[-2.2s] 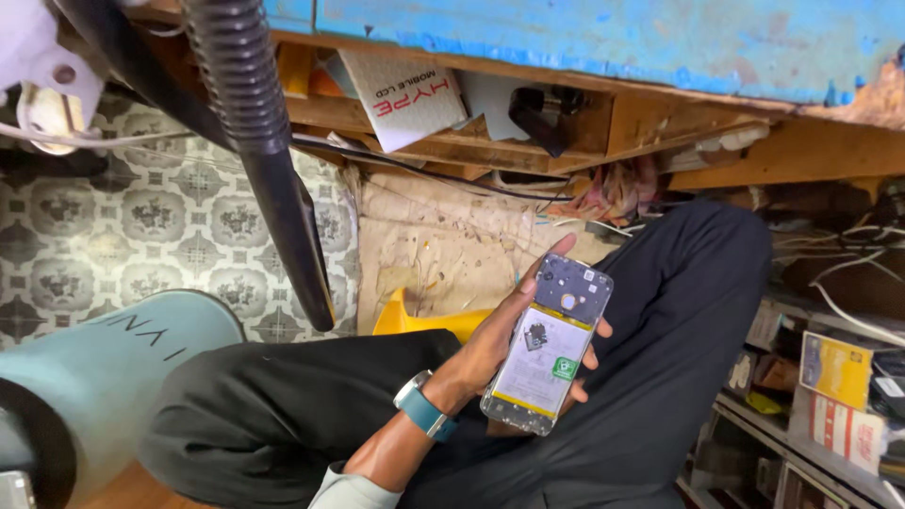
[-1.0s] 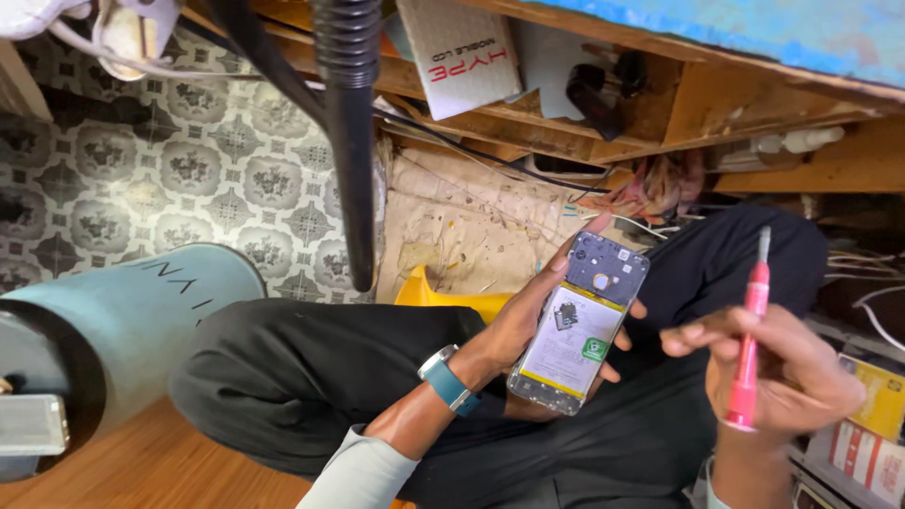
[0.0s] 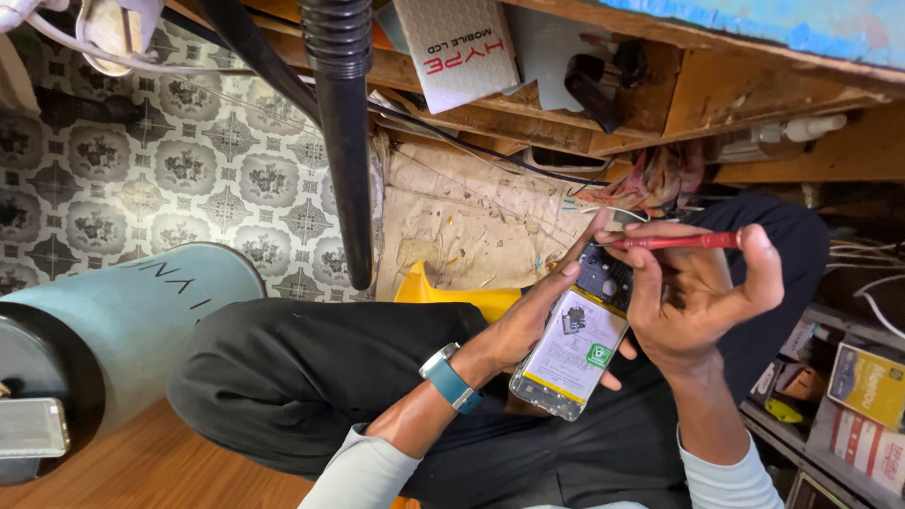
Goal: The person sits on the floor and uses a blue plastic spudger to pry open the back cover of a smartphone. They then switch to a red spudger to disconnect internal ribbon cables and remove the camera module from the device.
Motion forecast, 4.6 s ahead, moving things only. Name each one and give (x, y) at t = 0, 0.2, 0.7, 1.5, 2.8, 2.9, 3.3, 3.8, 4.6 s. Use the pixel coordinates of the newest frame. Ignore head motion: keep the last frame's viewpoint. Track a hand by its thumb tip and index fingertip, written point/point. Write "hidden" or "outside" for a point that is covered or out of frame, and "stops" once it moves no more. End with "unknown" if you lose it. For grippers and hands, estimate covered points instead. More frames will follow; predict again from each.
opened smartphone: (575, 335) (575, 341) (580, 353) (572, 344) (666, 353) (672, 352) (668, 371) (672, 375) (681, 372)
red precision screwdriver: (676, 242) (652, 265) (644, 268) (650, 259) (793, 286) (794, 289) (760, 308) (735, 308) (781, 304)
small metal magnet with screws: (573, 321) (573, 327) (579, 337) (571, 325) (670, 341) (676, 340) (680, 351) hidden hidden
dark plastic motherboard cover: (604, 279) (601, 289) (610, 300) (602, 291) (705, 312) (713, 313) hidden hidden (711, 315)
left hand: (572, 263)/(601, 220) (573, 265)/(605, 223) (575, 278)/(618, 274) (570, 274)/(598, 250) (708, 320)/(719, 287) (712, 312)/(723, 289) (699, 320)/(696, 297) (698, 325)/(699, 298) (708, 323)/(707, 299)
right hand: (641, 245)/(737, 233) (610, 265)/(698, 264) (623, 266)/(671, 244) (616, 261)/(655, 245) (755, 285)/(853, 277) (759, 285)/(852, 282) (729, 297)/(805, 303) (722, 306)/(775, 300) (777, 300)/(832, 301)

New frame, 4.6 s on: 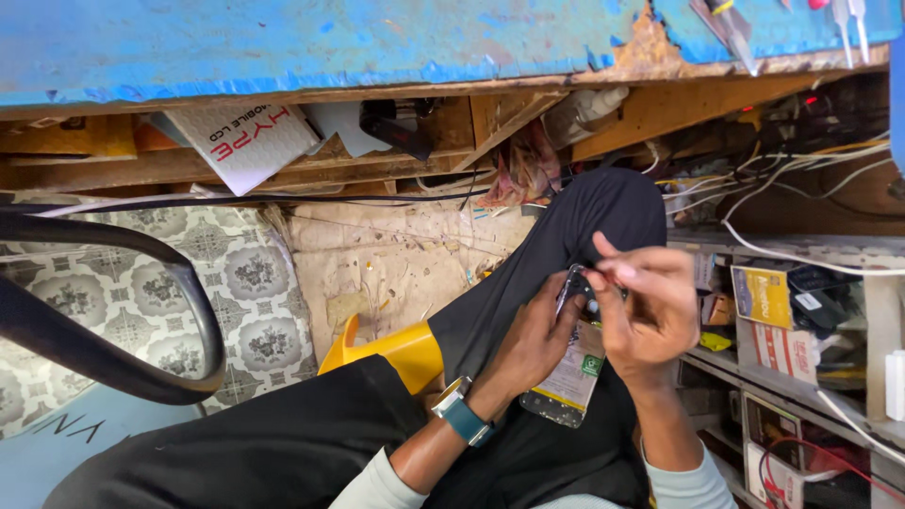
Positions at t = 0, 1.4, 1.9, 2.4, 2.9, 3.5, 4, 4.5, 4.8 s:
opened smartphone: (571, 352) (539, 321) (480, 319) (480, 329) (483, 330) (492, 329) (485, 323) (490, 328) (491, 329)
red precision screwdriver: (600, 274) (636, 287) (496, 345) (512, 328) (576, 269) (585, 269) (535, 343) (575, 232) (584, 244)
small metal magnet with screws: hidden (524, 320) (470, 321) (473, 309) (512, 256) (525, 247) (485, 323) stops
dark plastic motherboard cover: (580, 290) (537, 265) (467, 267) (468, 274) (470, 276) (479, 274) (469, 268) (474, 273) (476, 274)
left hand: (577, 299)/(574, 275) (505, 271)/(530, 230) (420, 281)/(452, 227) (427, 287)/(460, 233) (429, 288)/(468, 238) (439, 288)/(483, 242) (426, 278)/(472, 231) (431, 281)/(482, 236) (431, 283)/(481, 237)
right hand: (600, 269)/(630, 261) (599, 308)/(644, 251) (488, 334)/(484, 318) (477, 312)/(487, 302) (520, 275)/(572, 255) (528, 269)/(586, 243) (510, 334)/(524, 310) (563, 238)/(647, 217) (561, 244)/(649, 233)

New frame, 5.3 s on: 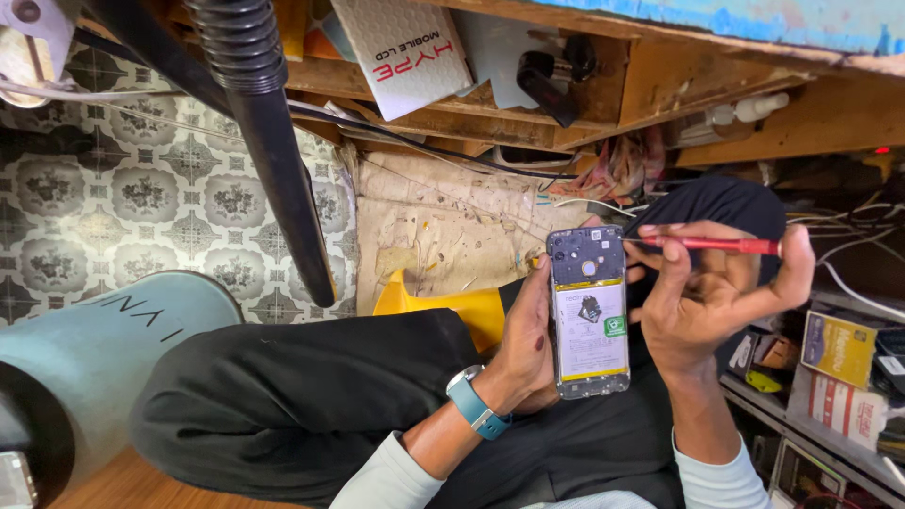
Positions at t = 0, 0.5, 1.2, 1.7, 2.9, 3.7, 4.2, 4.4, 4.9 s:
red precision screwdriver: (703, 243) (703, 245) (671, 241) (693, 240) (679, 294) (646, 312) (615, 293) (613, 303) (730, 224)
small metal magnet with screws: (590, 310) (591, 307) (592, 311) (597, 315) (625, 276) (598, 319) (594, 336) (599, 337) (605, 346)
dark plastic motherboard cover: (585, 254) (587, 254) (592, 257) (597, 260) (582, 253) (592, 258) (595, 262) (596, 259) (663, 227)
left hand: (543, 255)/(595, 223) (544, 254)/(598, 225) (547, 255)/(602, 226) (552, 256)/(610, 228) (537, 253)/(590, 219) (588, 298)/(602, 230) (601, 321)/(610, 256) (607, 324)/(615, 270) (599, 311)/(627, 262)
right hand: (677, 241)/(782, 243) (679, 239)/(790, 247) (668, 249)/(727, 241) (690, 243)/(765, 230) (627, 287)/(668, 266) (623, 304)/(636, 280) (633, 288)/(626, 246) (649, 281)/(630, 243) (715, 225)/(706, 210)

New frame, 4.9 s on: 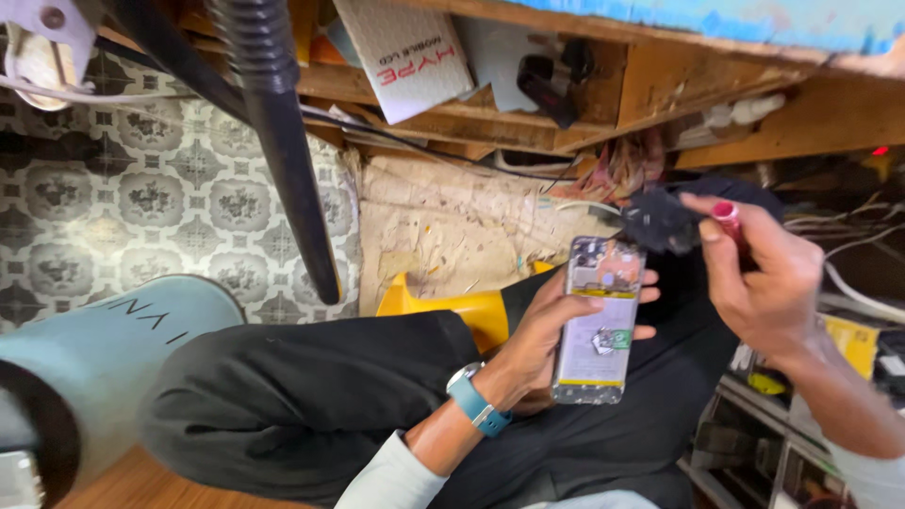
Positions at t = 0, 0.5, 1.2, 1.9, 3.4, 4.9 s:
opened smartphone: (598, 321) (591, 304) (582, 289) (588, 299) (558, 278) (565, 276)
red precision screwdriver: (727, 219) (706, 268) (676, 341) outside (602, 274) (600, 265)
small metal magnet with screws: (604, 341) (599, 314) (594, 302) outside hidden outside
dark plastic motherboard cover: (659, 222) (691, 135) outside stops
left hand: (597, 306)/(625, 257) (571, 268)/(604, 230) (529, 238)/(602, 216) (534, 242)/(595, 211) (514, 253)/(558, 208) (512, 239)/(565, 200)

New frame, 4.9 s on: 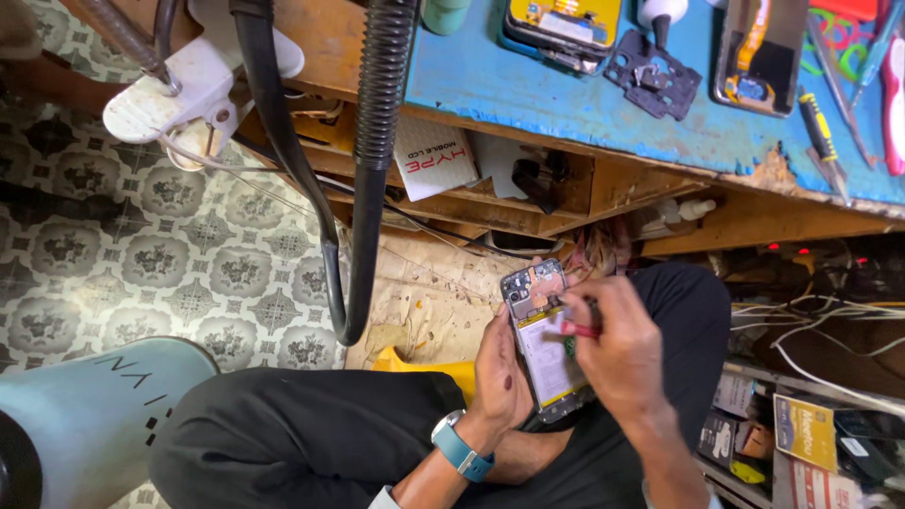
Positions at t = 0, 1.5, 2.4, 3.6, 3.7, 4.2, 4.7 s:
left hand: (503, 304)/(548, 274) (514, 315)/(559, 307) (513, 314)/(554, 305) (525, 319)/(566, 312) (525, 317)/(564, 311) (522, 319)/(563, 315) (523, 316)/(565, 307)
right hand: (577, 291)/(583, 290) (567, 324)/(577, 314) (568, 327)/(577, 313) (574, 331)/(580, 317) stops

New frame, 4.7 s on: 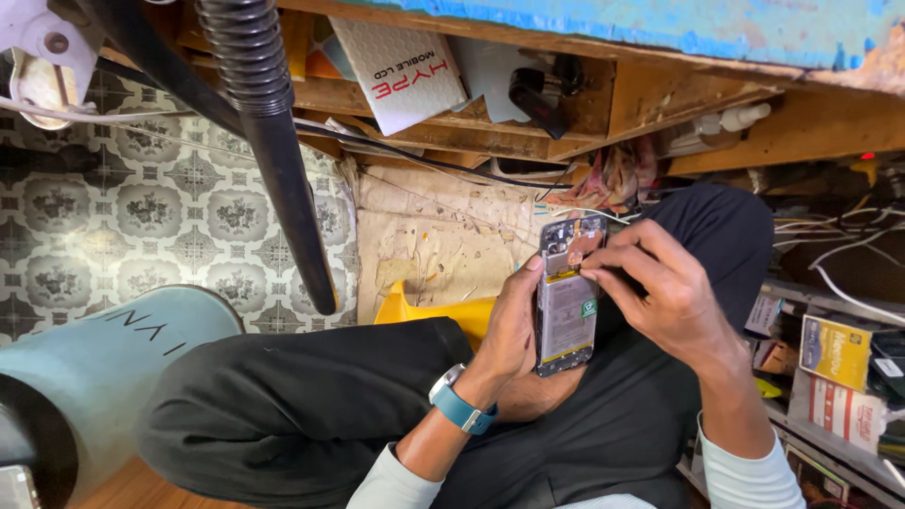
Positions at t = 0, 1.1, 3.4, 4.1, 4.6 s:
opened smartphone: (568, 296) (567, 294) (578, 302) (572, 314) (572, 328)
metal tweezers: hidden hidden hidden (727, 259) (701, 264)
left hand: (534, 258)/(582, 244) (532, 257)/(575, 243) (554, 266)/(589, 239) (536, 254)/(601, 265) (552, 259)/(603, 283)

